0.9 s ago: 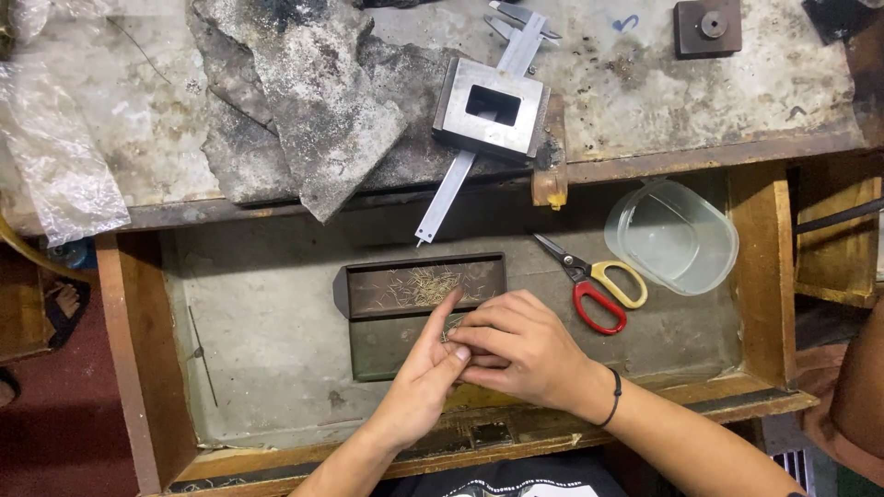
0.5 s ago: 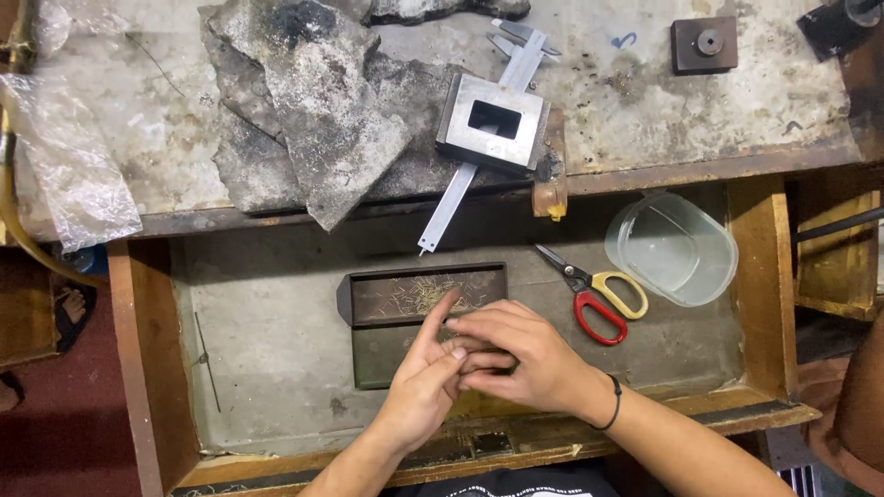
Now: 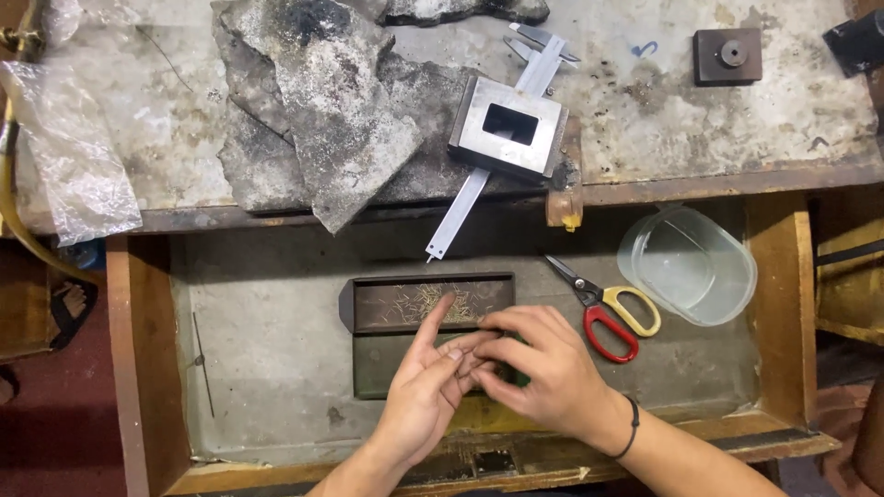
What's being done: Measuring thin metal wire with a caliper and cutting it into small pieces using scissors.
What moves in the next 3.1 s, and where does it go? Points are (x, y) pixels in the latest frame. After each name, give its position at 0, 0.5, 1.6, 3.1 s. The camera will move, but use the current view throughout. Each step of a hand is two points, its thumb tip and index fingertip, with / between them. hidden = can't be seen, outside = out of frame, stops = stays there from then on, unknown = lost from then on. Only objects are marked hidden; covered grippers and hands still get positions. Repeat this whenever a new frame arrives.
left hand: (461, 348)/(449, 295) (445, 345)/(432, 296) (475, 364)/(466, 301) (472, 367)/(467, 304)
right hand: (474, 365)/(483, 354) (456, 369)/(462, 346) (466, 406)/(462, 350) (470, 395)/(474, 353)

